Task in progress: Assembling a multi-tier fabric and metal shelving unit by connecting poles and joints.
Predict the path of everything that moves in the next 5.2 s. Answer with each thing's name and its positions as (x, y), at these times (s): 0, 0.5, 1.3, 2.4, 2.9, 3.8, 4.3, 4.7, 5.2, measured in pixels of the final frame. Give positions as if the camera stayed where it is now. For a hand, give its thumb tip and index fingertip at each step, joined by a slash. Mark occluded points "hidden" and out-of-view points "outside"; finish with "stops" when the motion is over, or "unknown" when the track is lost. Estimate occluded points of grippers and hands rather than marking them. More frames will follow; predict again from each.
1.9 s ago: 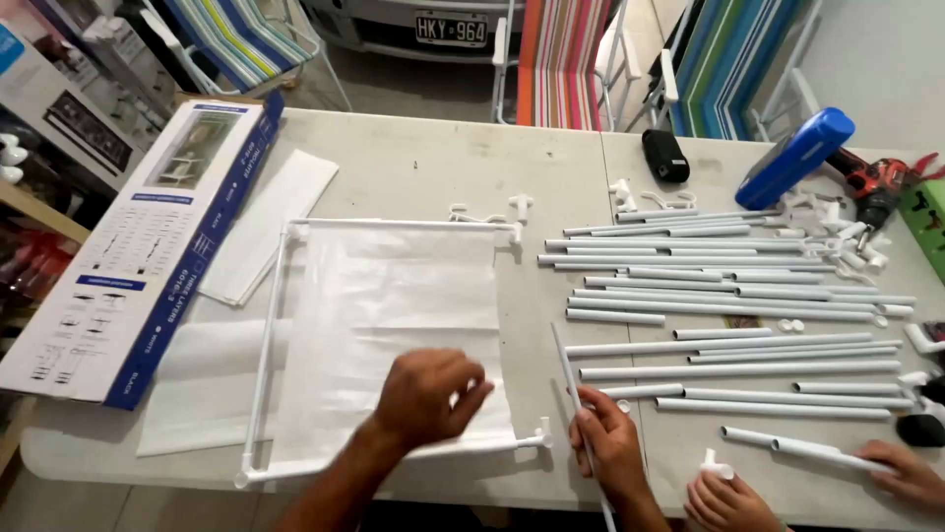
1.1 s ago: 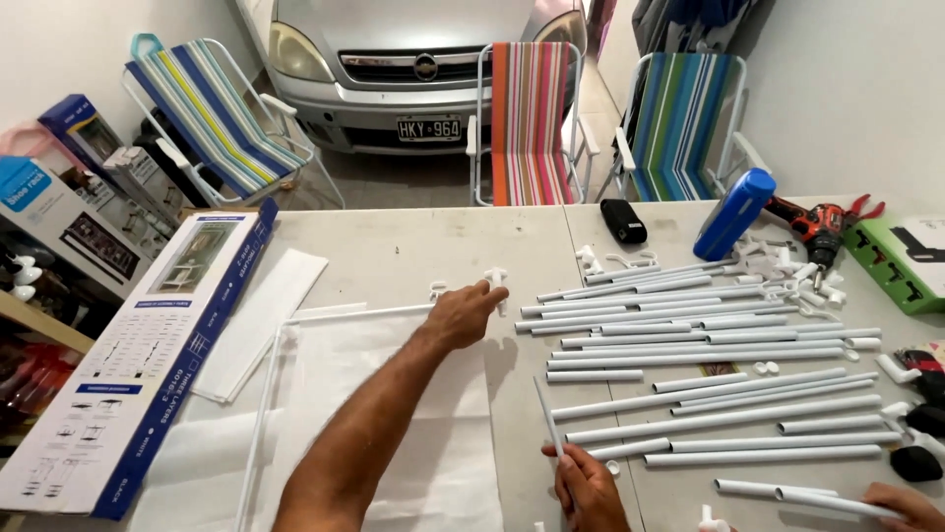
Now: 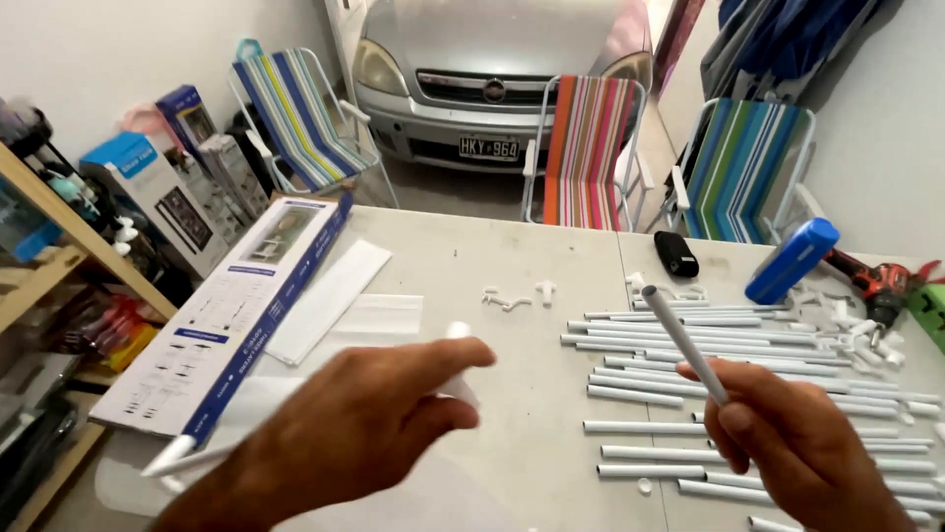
white fabric shelf panel with pole frame: (399, 502) (426, 465) (469, 406) (408, 405) (406, 402) (489, 373) (489, 385) (493, 387) (523, 408)
thin white metal pole: (723, 399) (834, 376) (574, 312) (554, 295) (546, 255) (470, 241) (464, 258) (461, 248) (457, 298)
right hand: (728, 416)/(682, 375) (822, 364)/(789, 328) (521, 335)/(506, 312) (492, 318)/(483, 300) (484, 269)/(487, 282) unknown

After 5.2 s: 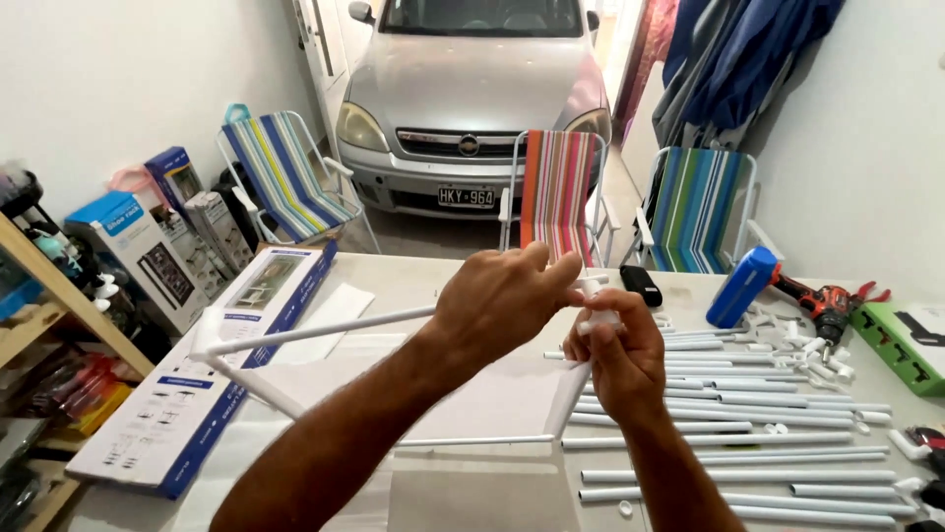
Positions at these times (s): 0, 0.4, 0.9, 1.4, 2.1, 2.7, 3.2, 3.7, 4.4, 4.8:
white fabric shelf panel with pole frame: (450, 387) (471, 407) (502, 391) (502, 385) (506, 380) (513, 386) (452, 332) (443, 335) (463, 354) (449, 372)
thin white metal pole: (413, 315) (426, 321) (438, 319) (421, 313) (419, 319) (422, 303) (405, 300) (396, 293) (471, 259) (469, 253)
left hand: (574, 285)/(567, 278) (581, 297)/(570, 297) (576, 304)/(566, 309) (573, 301)/(565, 304) (560, 295)/(559, 303) (573, 316)/(567, 320) (574, 312)/(574, 311) (567, 308)/(574, 301) (253, 247)/(263, 198) (257, 221)/(286, 260)
right hand: (601, 328)/(586, 304) (633, 310)/(611, 289) (647, 300)/(626, 287) (676, 296)/(651, 277) (665, 294)/(642, 274) (670, 293)/(631, 306) (642, 294)/(616, 307) (635, 289)/(608, 303) (704, 263)/(692, 294) (689, 272)/(675, 298)

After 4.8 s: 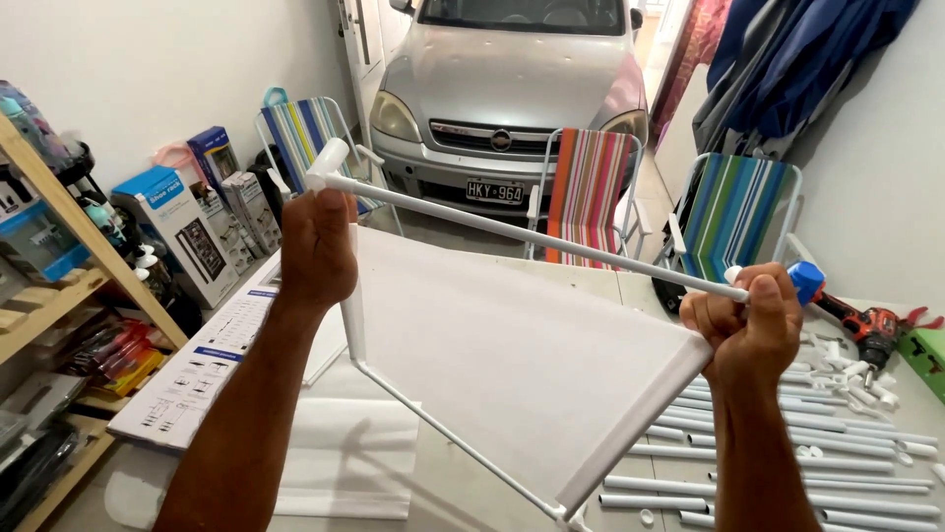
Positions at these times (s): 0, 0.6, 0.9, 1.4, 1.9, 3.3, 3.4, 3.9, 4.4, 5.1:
white fabric shelf panel with pole frame: (502, 355) (524, 327) (534, 354) (539, 366) (553, 336) (466, 265) (466, 260) (470, 245) (535, 348) (504, 329)
thin white metal pole: (532, 238) (512, 271) (509, 269) (512, 252) (506, 282) (483, 332) (482, 330) (497, 298) (535, 259) (542, 253)
left hand: (328, 191)/(347, 232) (306, 225)/(316, 174) (317, 201)/(337, 185) (320, 206)/(338, 193) (295, 222)/(315, 206) (608, 333)/(560, 346) (614, 339)/(559, 356) (589, 329)/(566, 307) (310, 226)/(351, 197) (324, 214)/(365, 214)
right hand: (758, 275)/(739, 301) (745, 294)/(732, 312) (753, 302)/(735, 325) (858, 319)/(748, 217) (726, 280)/(727, 288) (702, 311)/(687, 318) (702, 316)/(688, 324) (717, 316)/(702, 294) (749, 263)/(736, 260) (730, 263)/(729, 248)

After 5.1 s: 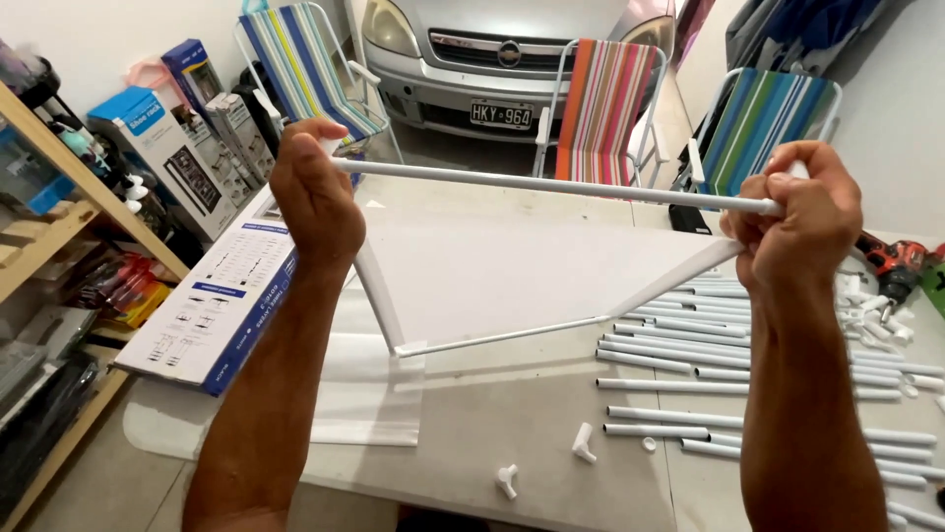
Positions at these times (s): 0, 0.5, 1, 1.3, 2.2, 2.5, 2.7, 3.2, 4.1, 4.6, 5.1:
white fabric shelf panel with pole frame: (509, 273) (510, 292) (496, 294) (495, 302) (451, 161) (493, 245) (481, 255) (487, 283) (486, 262) (526, 199) (444, 214)
thin white metal pole: (554, 186) (519, 203) (507, 210) (511, 210) (195, 106) (515, 139) (481, 148) (497, 207) (473, 119) hidden hidden
left hand: (299, 143)/(349, 142) (293, 171)/(341, 163) (290, 209)/(301, 169) (329, 273)/(343, 292) (332, 267)/(333, 266) (360, 275)/(362, 278) (354, 290)/(359, 292) (367, 330)/(371, 343) (243, 177)/(244, 139) unknown
right hand: (770, 196)/(772, 179) (722, 204)/(722, 191) (725, 202)/(712, 177) (707, 240)/(723, 220) (626, 384)/(633, 378) (610, 305)/(647, 262) (599, 296)/(632, 272) (604, 322)/(617, 321) (622, 318)/(626, 312) (698, 291)/(673, 321) (627, 269)/(619, 295)

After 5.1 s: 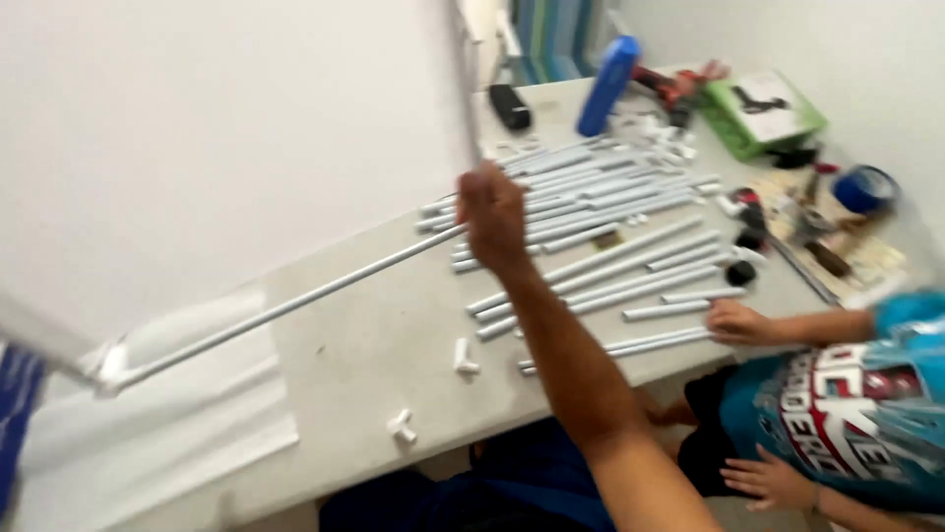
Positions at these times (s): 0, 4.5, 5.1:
left hand: (505, 49)/(473, 12) (424, 481)/(386, 412) (291, 434)/(213, 407)
right hand: (477, 168)/(477, 198) (591, 433)/(618, 378) (690, 386)/(657, 294)

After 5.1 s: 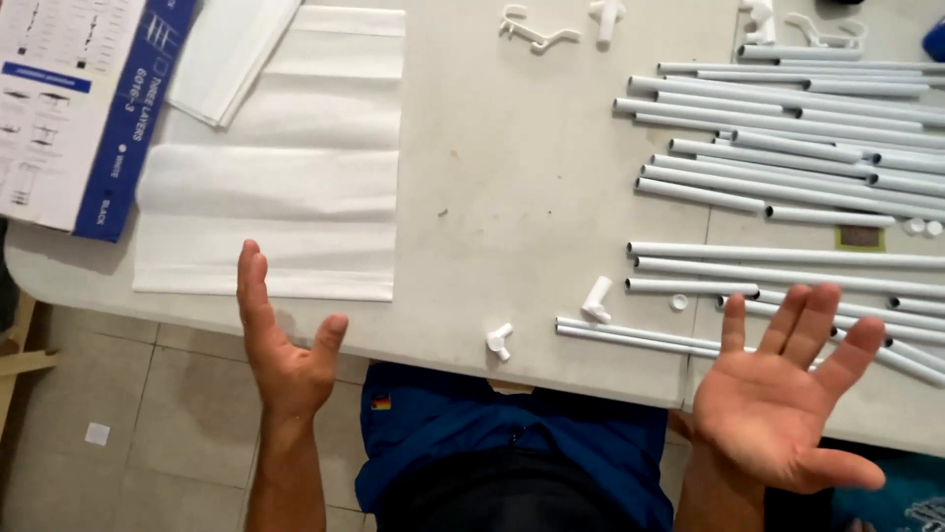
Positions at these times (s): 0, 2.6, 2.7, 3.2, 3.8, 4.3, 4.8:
thin white metal pole: (687, 349) (687, 349) (687, 349) (687, 349) (687, 349) (753, 351) (760, 371)
creased white fabric sheet: (281, 170) (281, 170) (281, 170) (281, 170) (281, 170) (281, 170) (333, 165)
white plastic corner connector: (501, 341) (564, 319) (561, 318) (565, 318) (577, 300) (593, 301) (593, 301)
left hand: (339, 315)/(261, 257) (603, 354)/(588, 285) (603, 353)/(587, 283) (604, 356)/(595, 288) (591, 328)/(621, 292) (361, 320)/(362, 280) (330, 243)/(329, 237)
right hand: (871, 480)/(873, 321) outside outside/(942, 515) (768, 529)/(719, 521) (728, 416)/(739, 407) (712, 338)/(716, 329) (751, 361)/(743, 347)

